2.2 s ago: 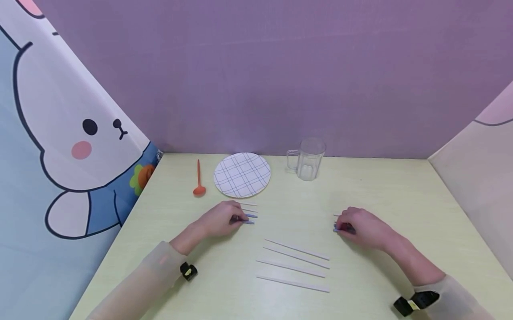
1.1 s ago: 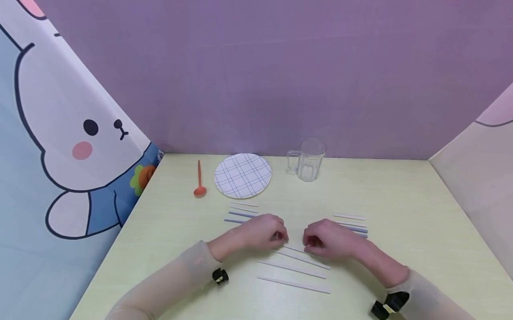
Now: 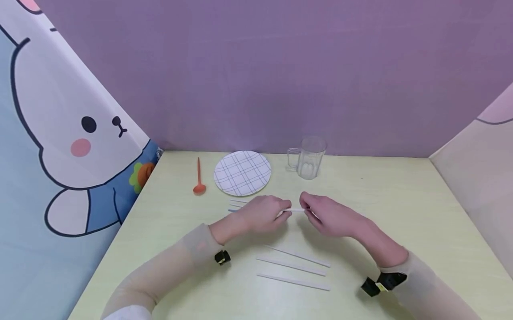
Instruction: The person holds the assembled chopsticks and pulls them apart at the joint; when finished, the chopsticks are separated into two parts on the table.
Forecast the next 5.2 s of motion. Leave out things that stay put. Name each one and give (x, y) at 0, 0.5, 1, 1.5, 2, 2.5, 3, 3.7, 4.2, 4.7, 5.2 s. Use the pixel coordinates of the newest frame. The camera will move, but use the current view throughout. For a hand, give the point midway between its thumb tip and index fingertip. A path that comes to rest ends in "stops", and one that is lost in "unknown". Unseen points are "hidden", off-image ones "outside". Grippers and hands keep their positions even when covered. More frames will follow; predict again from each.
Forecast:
white chopstick tip half: (285, 210) (287, 203) (290, 200) (290, 201) (290, 202) (290, 200) (291, 200) (253, 192) (243, 202) (242, 227) (242, 228)
white chopstick handle half: (305, 210) (304, 204) (308, 201) (308, 202) (308, 202) (308, 200) (309, 200) (356, 177) (352, 200) (346, 231) (344, 236)
left hand: (285, 215) (283, 205) (285, 202) (287, 204) (287, 205) (286, 203) (286, 204) (248, 197) (247, 205) (242, 228) (241, 228)
right hand: (304, 212) (301, 209) (304, 208) (306, 209) (306, 210) (307, 207) (308, 208) (351, 186) (347, 204) (347, 233) (344, 239)

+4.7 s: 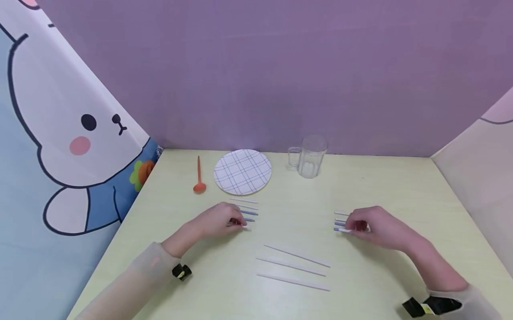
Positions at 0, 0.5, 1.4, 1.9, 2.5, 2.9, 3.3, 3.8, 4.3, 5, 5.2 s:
white chopstick handle half: (347, 231) (345, 237) (351, 240) (356, 242) stops
white chopstick tip half: (281, 251) (281, 251) (281, 251) (287, 252) (283, 235) (285, 210) (287, 206) stops
white chopstick handle half: (313, 261) (313, 261) (313, 261) (307, 258) (304, 237) (303, 210) (303, 207) (307, 205) stops
left hand: (242, 227) (241, 227) (270, 239) (283, 250) (281, 237) (283, 214) (283, 211) (286, 209) stops
right hand: (348, 233) (344, 238) (320, 242) (307, 258) (305, 239) (299, 213) (301, 214) (306, 212) stops

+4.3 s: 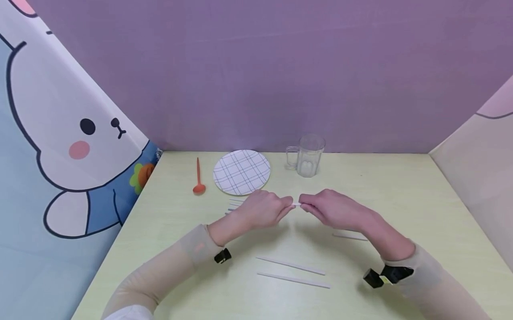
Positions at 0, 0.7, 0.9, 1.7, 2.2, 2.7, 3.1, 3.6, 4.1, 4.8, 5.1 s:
white chopstick tip half: (289, 204) (289, 205) (289, 206) (264, 203) (250, 202) (247, 224) (246, 232) (244, 233) (243, 232) (237, 231) (234, 230)
white chopstick handle half: (306, 205) (307, 206) (307, 207) (332, 203) (348, 201) (345, 223) (344, 236) (343, 243) (342, 243) (345, 244) (347, 245)

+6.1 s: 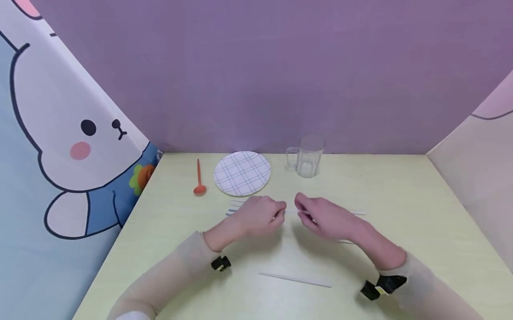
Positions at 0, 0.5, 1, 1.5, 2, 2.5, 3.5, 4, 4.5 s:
white chopstick tip half: (281, 211) (285, 204) (285, 206) (286, 203) (289, 203) (288, 204) (290, 202) stops
left hand: (278, 216) (282, 209) (282, 211) (283, 209) (285, 209) (285, 210) (288, 207) stops

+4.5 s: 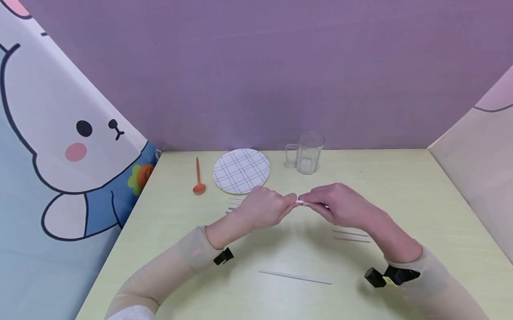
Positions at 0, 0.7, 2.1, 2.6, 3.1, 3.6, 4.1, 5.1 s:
white chopstick tip half: (292, 203) (288, 199) (244, 237) (246, 238) (238, 237) stops
white chopstick handle half: (308, 203) (311, 193) (346, 243) (345, 245) (349, 247) (354, 249) stops
white chopstick tip half: (277, 274) (277, 274) (277, 274) (277, 274) (277, 274) (285, 270) (278, 199) (285, 186)
white chopstick handle half: (313, 281) (313, 281) (313, 281) (313, 281) (313, 281) (307, 272) (303, 199) (300, 187)
left hand: (289, 206) (280, 201) (243, 240) (248, 241) (278, 275) (280, 269) (278, 204) (281, 192)
right hand: (302, 206) (314, 195) (347, 247) (345, 248) (315, 259) (311, 272) (303, 203) (298, 193)

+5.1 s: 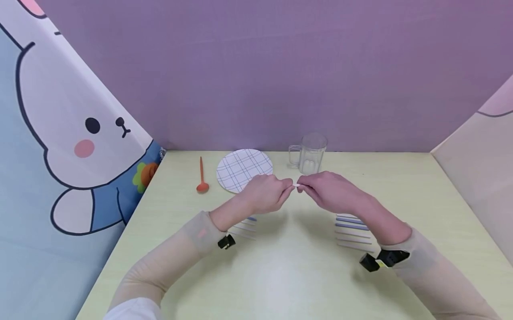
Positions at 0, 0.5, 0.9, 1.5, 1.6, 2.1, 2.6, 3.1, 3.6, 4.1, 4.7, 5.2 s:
white chopstick tip half: (289, 186) (287, 187) (287, 189) (287, 190) (287, 190) (289, 192) (291, 188) (292, 186) (289, 187) (291, 189) (291, 188) (251, 178)
white chopstick handle half: (304, 187) (302, 187) (302, 190) (303, 191) (303, 191) (305, 193) (307, 189) (308, 186) (305, 188) (307, 190) (307, 189) (359, 163)
left hand: (284, 192) (282, 191) (283, 193) (283, 195) (283, 195) (284, 197) (286, 192) (289, 190) (286, 192) (288, 193) (287, 193) (249, 186)
right hand: (301, 193) (300, 195) (301, 196) (302, 198) (302, 198) (304, 199) (303, 194) (301, 190) (299, 191) (301, 192) (301, 191) (350, 165)

